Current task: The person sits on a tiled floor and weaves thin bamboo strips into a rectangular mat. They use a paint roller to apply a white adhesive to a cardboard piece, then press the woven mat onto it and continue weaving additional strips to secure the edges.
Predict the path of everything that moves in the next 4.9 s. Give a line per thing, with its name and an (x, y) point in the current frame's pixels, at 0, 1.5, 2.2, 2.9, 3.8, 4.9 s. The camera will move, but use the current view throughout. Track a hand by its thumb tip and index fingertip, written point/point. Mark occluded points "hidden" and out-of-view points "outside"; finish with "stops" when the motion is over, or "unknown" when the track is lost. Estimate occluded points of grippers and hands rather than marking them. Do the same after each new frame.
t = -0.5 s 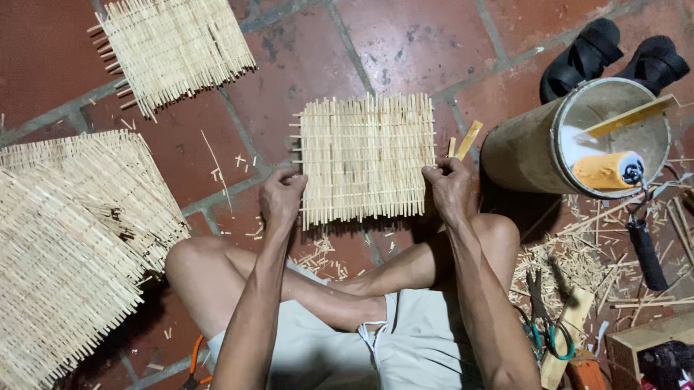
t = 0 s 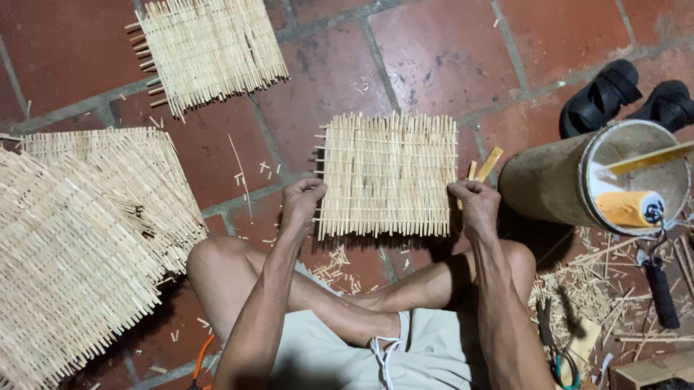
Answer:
small rectangular woven bamboo mat: (388, 175) (206, 34) (207, 37) (209, 36) (207, 35) (215, 69)
left hand: (325, 187)/(325, 182) (165, 75)/(164, 68) (167, 77)/(167, 72) (170, 77)/(169, 72) (164, 80)/(174, 68) (280, 219)/(276, 220)
right hand: (453, 186)/(455, 184) (274, 25)/(278, 27) (276, 30)/(279, 32) (277, 32)/(281, 34) (273, 35)/(285, 34) (439, 282)/(436, 282)

